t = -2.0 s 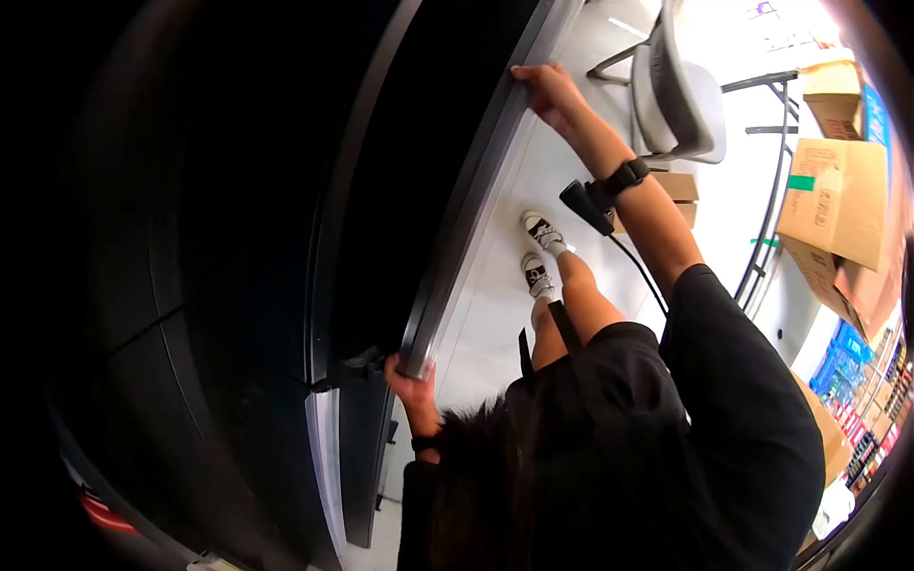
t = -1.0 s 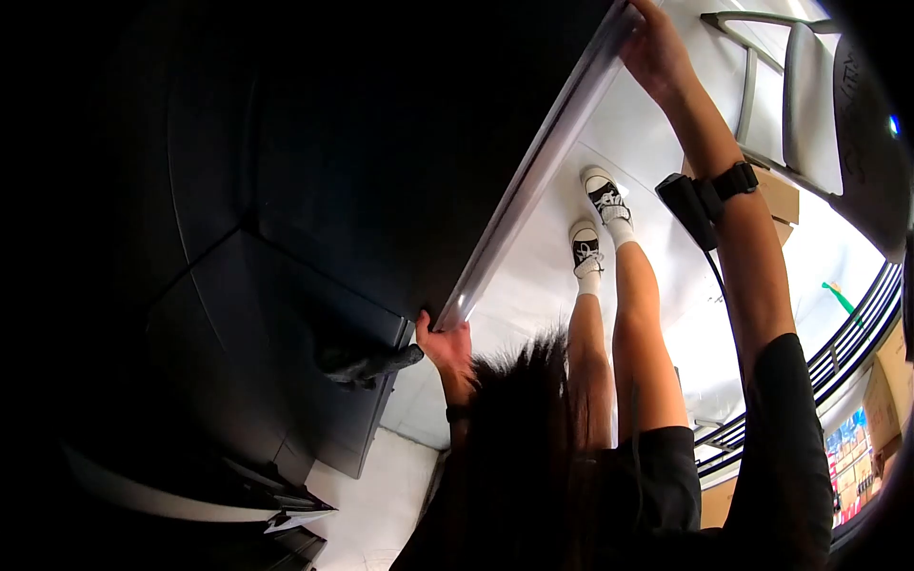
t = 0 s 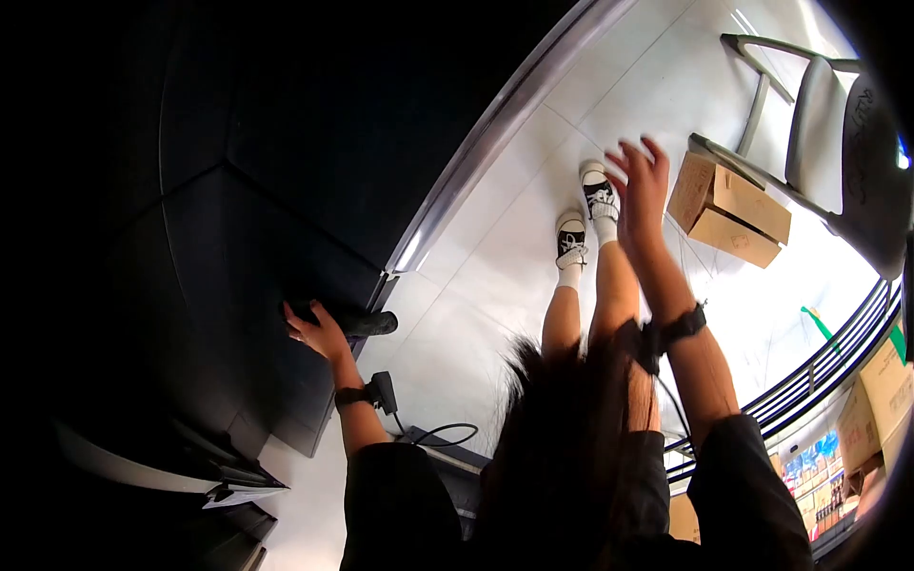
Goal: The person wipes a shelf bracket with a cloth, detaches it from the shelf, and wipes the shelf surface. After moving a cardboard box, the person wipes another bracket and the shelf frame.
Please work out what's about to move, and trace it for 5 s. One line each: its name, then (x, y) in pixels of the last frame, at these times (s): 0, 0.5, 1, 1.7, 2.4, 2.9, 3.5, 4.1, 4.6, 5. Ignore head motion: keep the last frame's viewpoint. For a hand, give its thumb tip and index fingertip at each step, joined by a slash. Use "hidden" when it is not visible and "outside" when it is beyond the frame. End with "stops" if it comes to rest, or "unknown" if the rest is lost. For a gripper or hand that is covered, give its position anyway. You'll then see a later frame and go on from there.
dark gray cloth: (340, 321) (279, 161) (244, 136) (302, 159) (376, 93) (359, 222) (332, 300) (433, 251) (438, 239) (473, 234)
left hand: (311, 301)/(289, 303) (276, 147)/(254, 133) (241, 117)/(223, 109) (317, 146)/(299, 118) (385, 122)/(387, 76) (361, 249)/(334, 217) (330, 348)/(301, 338) (470, 293)/(431, 304) (450, 268)/(426, 265) (477, 281)/(457, 240)
right hand: (631, 140)/(641, 133) (448, 70)/(438, 20) (443, 68)/(444, 16) (449, 67)/(449, 17) (446, 69)/(449, 41) (436, 66)/(437, 37) (438, 68)/(432, 48) (465, 299)/(449, 266) (452, 262)/(443, 262) (493, 244)/(471, 243)

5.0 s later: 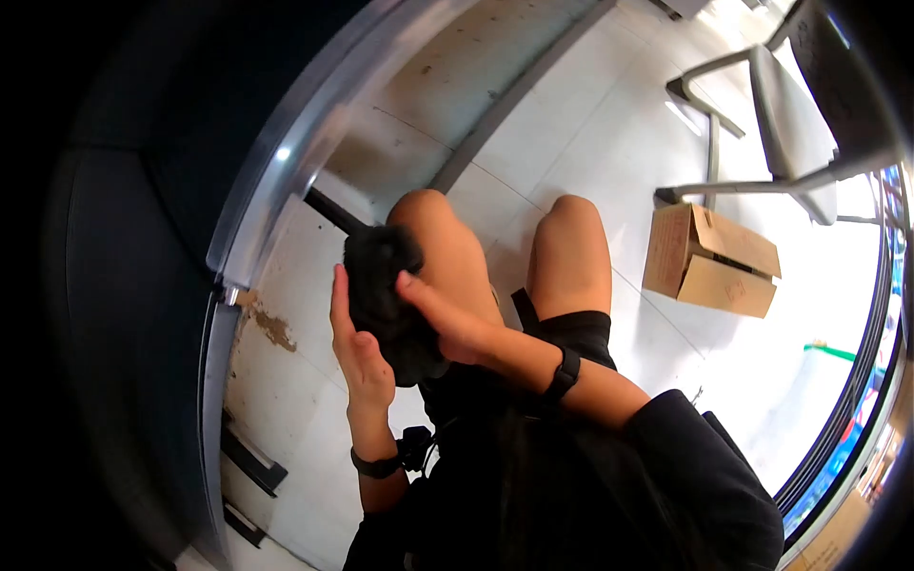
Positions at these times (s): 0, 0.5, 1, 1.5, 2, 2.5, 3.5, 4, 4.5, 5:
dark gray cloth: (386, 293) (567, 191) (430, 187) (422, 188) (388, 238) (428, 174) (439, 159) (453, 141) (489, 100) (436, 168)
left hand: (363, 324)/(343, 263) (352, 259)/(356, 243) (383, 244)/(375, 224) (392, 260)/(364, 218) unknown
right hand: (400, 270)/(372, 284) (598, 165)/(569, 164) (428, 195)/(443, 183) (425, 185)/(431, 176) (388, 243)/(393, 228) (427, 177)/(439, 166) (441, 162)/(450, 152) (455, 143)/(465, 135) (484, 102)/(497, 97) (438, 170)/(448, 160)

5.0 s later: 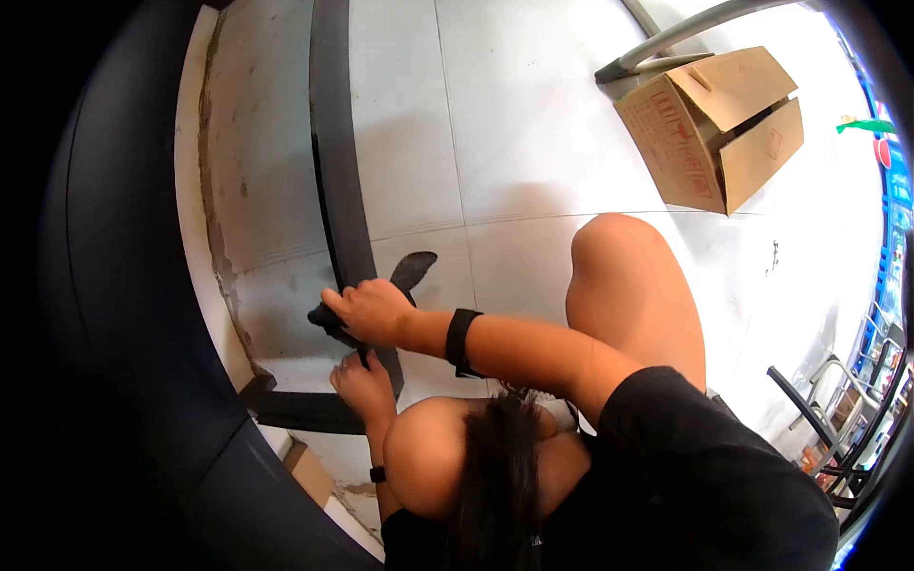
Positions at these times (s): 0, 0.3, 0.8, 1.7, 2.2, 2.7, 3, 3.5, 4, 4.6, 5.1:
dark gray cloth: (343, 320) (342, 308) (316, 203) (323, 234) (309, 28) (309, 163) (304, 8) outside outside outside outside
left hand: (371, 351)/(363, 358) (371, 346)/(356, 355) (336, 238)/(328, 238) (342, 271)/(337, 265) (341, 235)/(328, 229) (343, 253)/(331, 243) (345, 245)/(327, 243) (363, 265)/(345, 263) (298, 36)/(294, 51) (337, 26)/(310, 34) (345, 27)/(313, 37)
right hand: (346, 318)/(344, 299) (337, 282)/(339, 274) (322, 201)/(323, 177) (333, 240)/(326, 208) (310, 25)/(319, 10) (320, 162)/(312, 133) outside outside outside outside outside

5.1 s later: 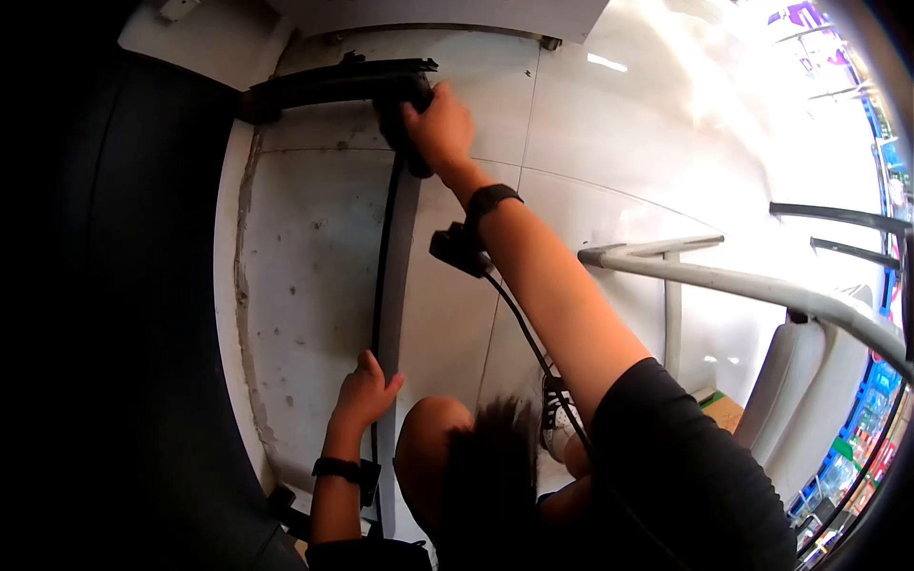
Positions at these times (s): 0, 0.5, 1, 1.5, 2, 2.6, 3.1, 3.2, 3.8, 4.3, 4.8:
dark gray cloth: (404, 118) (370, 299) (422, 95) (427, 113) (426, 168) (419, 189) (400, 360) (404, 326) (406, 367) (485, 336) (429, 346)
left hand: (401, 372)/(367, 348) (400, 374)/(365, 342) (399, 375)/(365, 343) (386, 371)/(364, 348) (384, 370)/(364, 348) (400, 362)/(368, 344) (395, 351)/(362, 333) (396, 352)/(359, 333) (393, 344)/(359, 325) (379, 343)/(359, 322) (386, 457)/(368, 436)
right hand: (401, 116)/(430, 105) (379, 291)/(401, 282) (437, 92)/(452, 97) (433, 105)/(449, 98) (428, 174)/(436, 173) (424, 173)/(443, 154) (401, 344)/(413, 317) (405, 293)/(418, 267) (401, 364)/(415, 337) (480, 324)/(484, 297) (427, 327)/(430, 302)

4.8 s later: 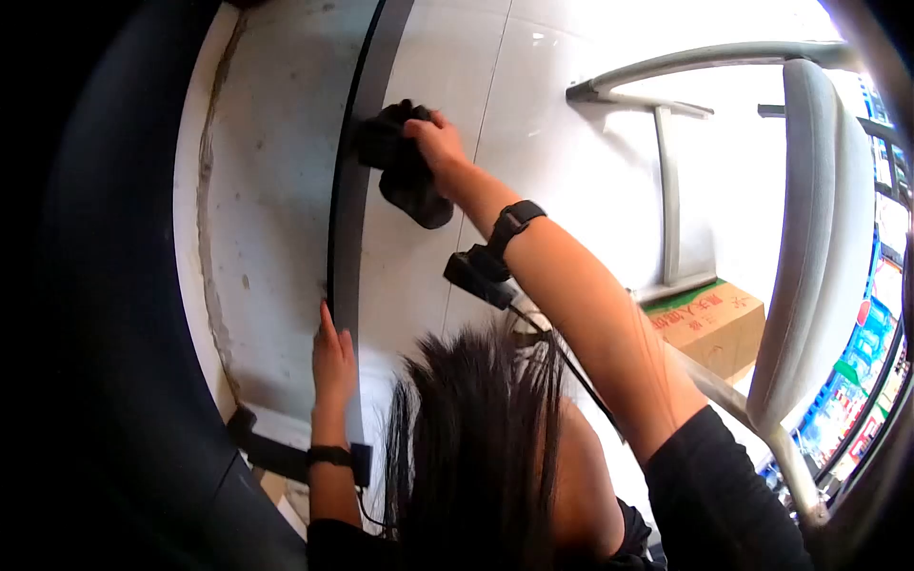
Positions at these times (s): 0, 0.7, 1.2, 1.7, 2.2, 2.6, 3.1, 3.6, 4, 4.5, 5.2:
dark gray cloth: (403, 157) (366, 354) (373, 354) (364, 243) (376, 326) (358, 363) (357, 341) (353, 421) (342, 419) (360, 437) (377, 452)
long black metal bracket plate: (350, 186) (350, 186) (350, 186) (350, 186) (350, 186) (350, 186) (350, 186) (350, 186) (350, 186) (340, 249) (335, 312)
left hand: (342, 324)/(323, 298) (339, 321)/(321, 294) (339, 319)/(323, 294) (341, 320)/(322, 294) (327, 388)/(323, 366) (329, 414)/(334, 398) (319, 414)/(333, 397) (355, 443)/(329, 426) (348, 416)/(332, 406) unknown
right hand: (403, 124)/(408, 111) (351, 298)/(347, 296) (358, 301)/(359, 294) (361, 205)/(366, 191) (376, 280)/(373, 277) (357, 377)/(353, 366) (351, 343)/(346, 331) (368, 436)/(344, 434) (349, 409)/(320, 398) unknown

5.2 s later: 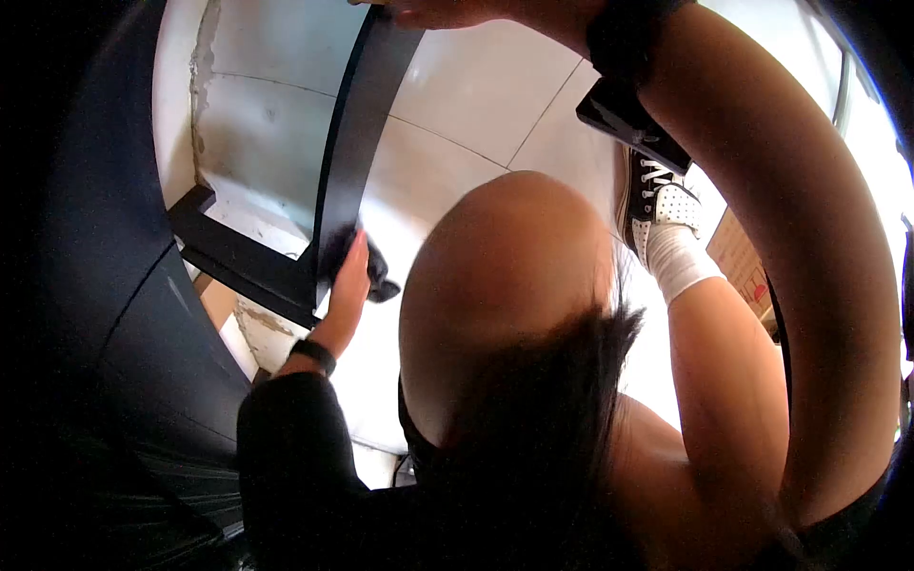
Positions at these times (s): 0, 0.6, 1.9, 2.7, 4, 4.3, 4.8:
dark gray cloth: (368, 271) (317, 260) (256, 282) (274, 298) stops
long black metal bracket plate: (383, 50) (396, 38) (417, 36) outside hidden hidden outside
left hand: (358, 267)/(363, 237) (343, 294)/(343, 254) (251, 314)/(244, 305) (386, 253)/(378, 244) outside unknown
right hand: (395, 14)/outside (405, 8)/outside (434, 6)/outside (536, 38)/(540, 38) unknown

